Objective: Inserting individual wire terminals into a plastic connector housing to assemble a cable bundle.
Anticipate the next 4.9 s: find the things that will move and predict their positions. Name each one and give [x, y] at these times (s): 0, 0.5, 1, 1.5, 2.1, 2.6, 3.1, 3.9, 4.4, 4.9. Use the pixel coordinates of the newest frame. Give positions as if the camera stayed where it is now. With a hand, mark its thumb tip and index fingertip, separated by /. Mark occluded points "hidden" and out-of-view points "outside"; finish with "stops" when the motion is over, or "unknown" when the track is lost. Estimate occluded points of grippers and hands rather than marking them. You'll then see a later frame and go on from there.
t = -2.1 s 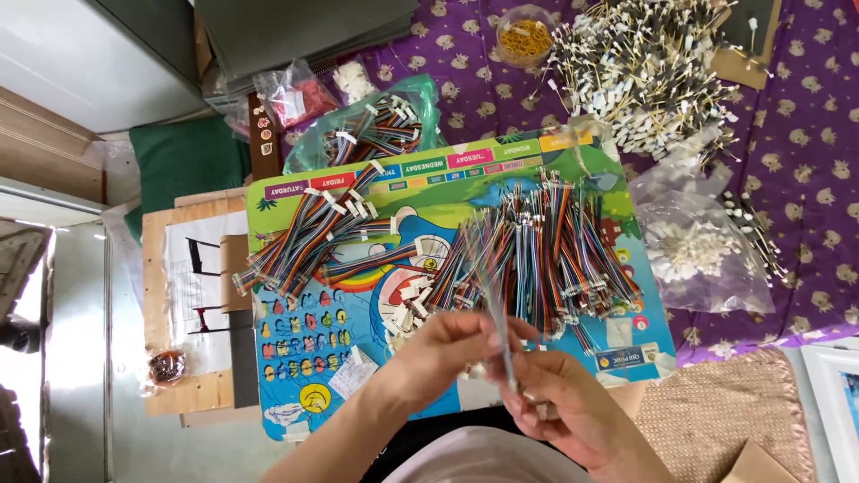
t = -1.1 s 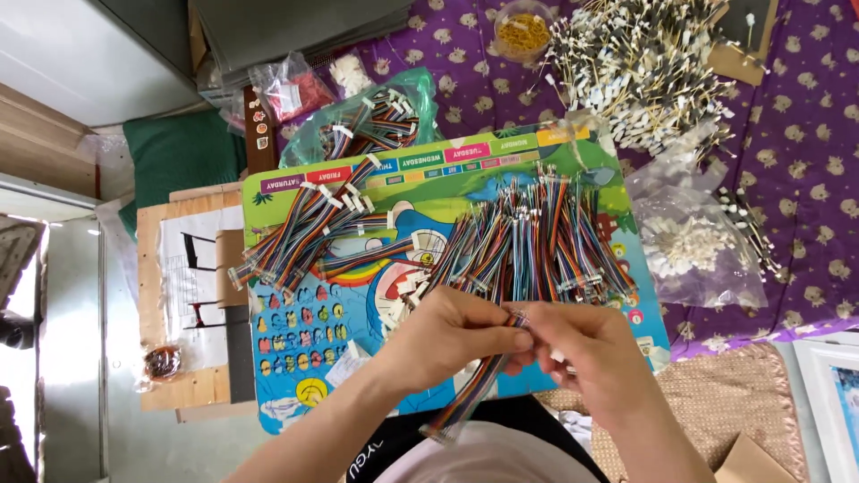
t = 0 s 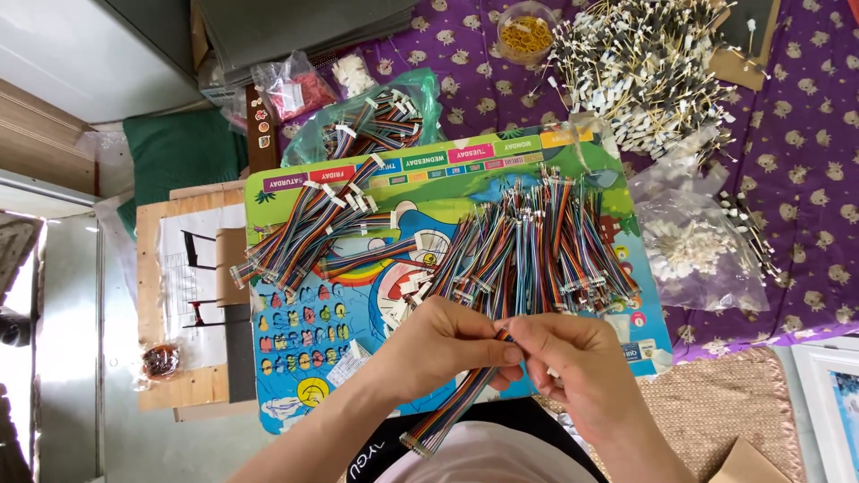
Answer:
multicolored ribbon cable: [460, 393] [452, 371] [454, 382] [440, 387] [438, 375] stops
handful of white connector housings: [553, 374] [551, 359] [548, 376] [554, 388] [563, 388] [564, 390] [561, 387] [561, 387] [559, 381] [560, 362]
left hand: [518, 355]/[522, 361] [499, 334]/[504, 349] [506, 369]/[514, 381] [503, 383]/[507, 395] [499, 374]/[501, 387] [498, 375]/[501, 388] [499, 375]/[494, 388] [495, 380]/[488, 394] [498, 376]/[488, 388] [496, 369]/[482, 386]
right hand: [519, 325]/[501, 329] [542, 341]/[525, 325] [520, 345]/[516, 334] [521, 364]/[514, 358] [526, 367]/[514, 360] [523, 368]/[514, 363] [522, 366]/[514, 360] [518, 373]/[509, 367] [515, 369]/[514, 364] [510, 358]/[511, 356]

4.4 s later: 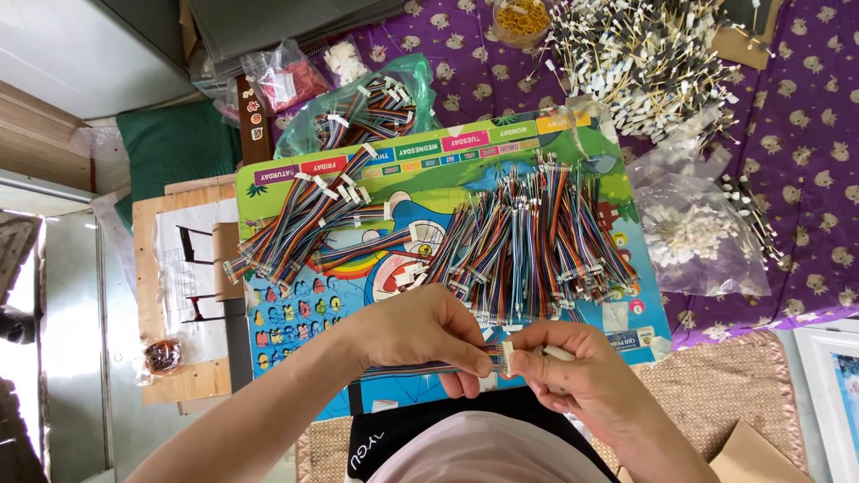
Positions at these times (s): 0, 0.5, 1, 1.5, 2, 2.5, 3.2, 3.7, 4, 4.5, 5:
multicolored ribbon cable: [429, 368] [435, 365] [444, 368] [449, 354] [452, 338] [453, 341] [459, 334] [456, 337] [343, 224] [341, 242] [341, 242]
handful of white connector housings: [556, 372] [556, 353] [549, 361] [546, 365] [537, 363] [537, 364] [536, 357] [531, 362] [560, 348] [554, 354] [540, 366]
left hand: [492, 369]/[482, 382] [490, 362]/[476, 379] [482, 358]/[469, 387] [491, 344]/[473, 373] [476, 351]/[463, 372] [479, 347]/[462, 357] [481, 341]/[461, 350] [470, 344]/[453, 355] [376, 232]/[371, 243] [519, 298]/[495, 315] [508, 321]/[480, 345]
right hand: [511, 361]/[510, 356] [506, 349]/[507, 348] [501, 357]/[498, 353] [506, 347]/[504, 339] [501, 343]/[499, 335] [499, 347]/[496, 335] [499, 337]/[496, 330] [493, 341]/[492, 334] [549, 307]/[535, 321] [538, 318]/[532, 321] [511, 322]/[509, 339]

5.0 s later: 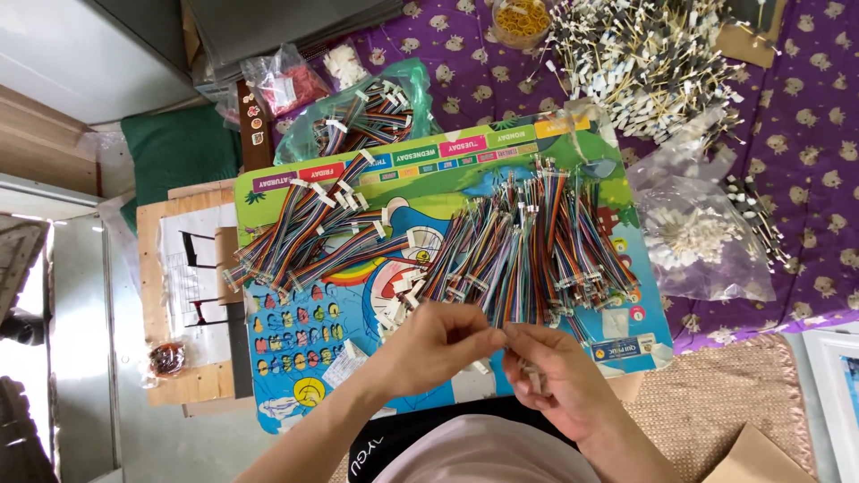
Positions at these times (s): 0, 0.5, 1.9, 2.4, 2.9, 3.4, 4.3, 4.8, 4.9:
multicolored ribbon cable: [507, 284] [488, 279] [467, 394] [474, 401] [470, 397] [465, 398] [446, 384] [446, 392] [447, 393]
handful of white connector housings: [536, 380] [549, 402] [573, 365] [574, 379] [562, 384] [564, 388] [559, 381] [539, 388] [547, 384]
left hand: [501, 335]/[473, 359] [501, 333]/[477, 344] [510, 344]/[497, 368] [516, 366]/[521, 372] [516, 361]/[507, 381] [514, 364]/[511, 375] [495, 377]/[499, 390] [490, 391]/[497, 399] [493, 391]/[498, 402]
right hand: [506, 334]/[504, 352] [527, 354]/[524, 406] [570, 294]/[509, 321] [530, 325]/[527, 354] [526, 330]/[514, 338] [540, 330]/[530, 369] [536, 352]/[535, 355] [503, 365]/[492, 361] [502, 367]/[489, 365]

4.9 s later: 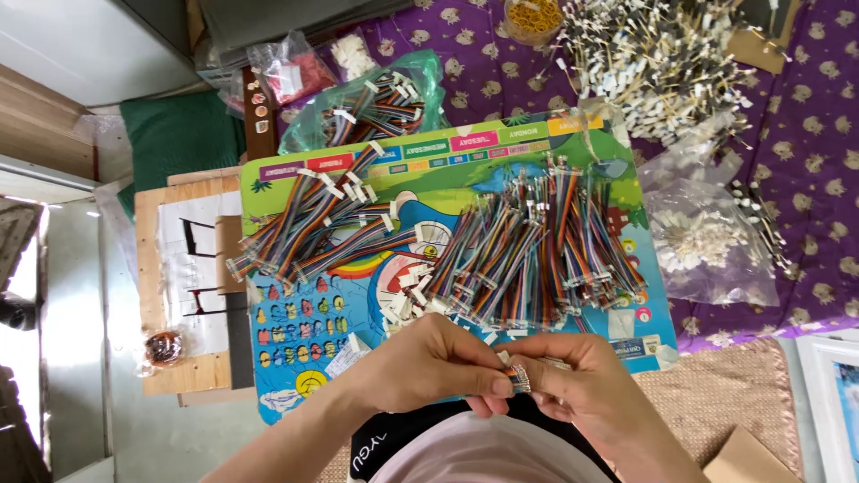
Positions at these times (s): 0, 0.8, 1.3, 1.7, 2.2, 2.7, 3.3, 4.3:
multicolored ribbon cable: [459, 386] [450, 375] [440, 382] [429, 385] [428, 390] [442, 384] [371, 245] [371, 245]
handful of white connector housings: [557, 380] [577, 396] [571, 404] [560, 376] [553, 375] [558, 372] hidden hidden
left hand: [508, 386]/[512, 397] [504, 377]/[501, 391] [501, 379]/[493, 395] [492, 383]/[479, 397] [496, 380]/[481, 398] [501, 374]/[483, 397] [407, 265]/[422, 259] [523, 361]/[534, 352]
right hand: [512, 361]/[497, 360] [531, 369]/[520, 354] [524, 370]/[516, 359] [514, 371]/[513, 374] [505, 371]/[509, 381] [513, 366]/[514, 359] [509, 342]/[501, 348] [510, 372]/[518, 392]

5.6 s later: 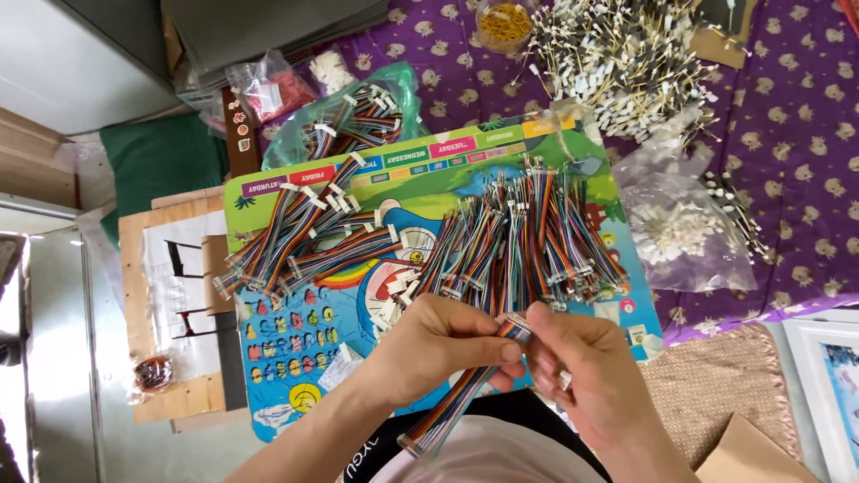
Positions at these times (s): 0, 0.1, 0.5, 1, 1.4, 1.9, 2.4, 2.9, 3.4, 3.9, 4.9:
multicolored ribbon cable: [464, 386] [464, 389] [464, 370] [448, 381] [436, 374] [424, 393] [421, 385] [416, 382] [419, 382] [433, 376] [445, 364]
handful of white connector housings: [564, 380] [561, 374] [554, 355] [554, 365] [551, 398] [564, 405] [569, 404] [566, 400] [555, 369] [546, 373] [538, 370]
left hand: [515, 353]/[518, 359] [522, 354]/[516, 367] [511, 333]/[519, 347] [494, 365]/[503, 372] [494, 362]/[504, 368] [493, 396]/[496, 405] [489, 387]/[488, 401] [488, 385]/[476, 398] [492, 382]/[477, 398] [483, 369]/[480, 389] [496, 361]/[481, 385]
right hand: [536, 311]/[549, 368] [526, 314]/[508, 319] [558, 331]/[509, 301] [529, 338]/[505, 302] [501, 370]/[481, 364] [510, 377]/[492, 367] [516, 376]/[502, 368] [509, 373]/[499, 363] [507, 367]/[508, 362] [504, 376]/[501, 370] [500, 363]/[498, 357]

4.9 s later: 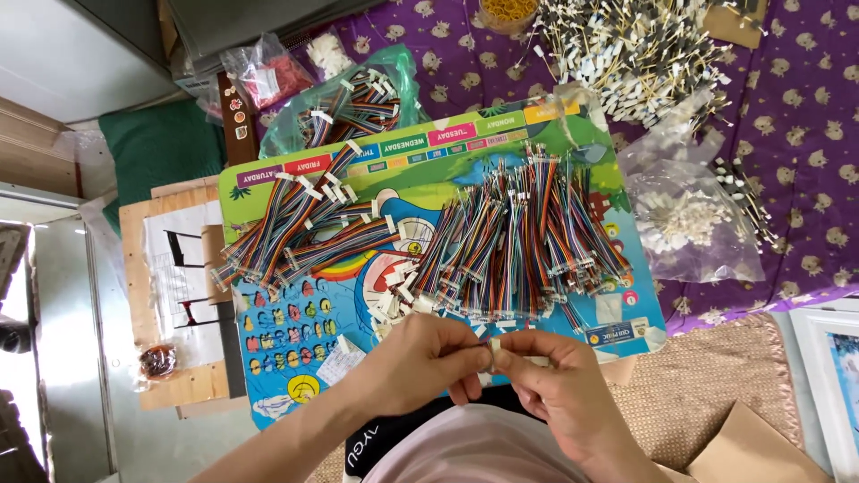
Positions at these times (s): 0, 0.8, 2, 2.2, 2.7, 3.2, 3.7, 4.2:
multicolored ribbon cable: [436, 365] [449, 344] [338, 239] stops
multicolored ribbon cable: hidden hidden [520, 270] [492, 295] [505, 288] [494, 283] [482, 306] [485, 369]
left hand: [493, 357]/[477, 381] [475, 344]/[452, 359] [519, 334]/[531, 326] [499, 279]/[510, 294] [507, 309]/[521, 308] [509, 314]/[519, 332] [478, 263]/[491, 272] [534, 329]/[512, 360]
right hand: [498, 357]/[496, 350] [498, 349]/[495, 338] [512, 349]/[531, 385] [506, 372]/[518, 398] [517, 363]/[540, 391] [512, 366]/[535, 393] [510, 381]/[542, 408] [549, 301]/[518, 299]

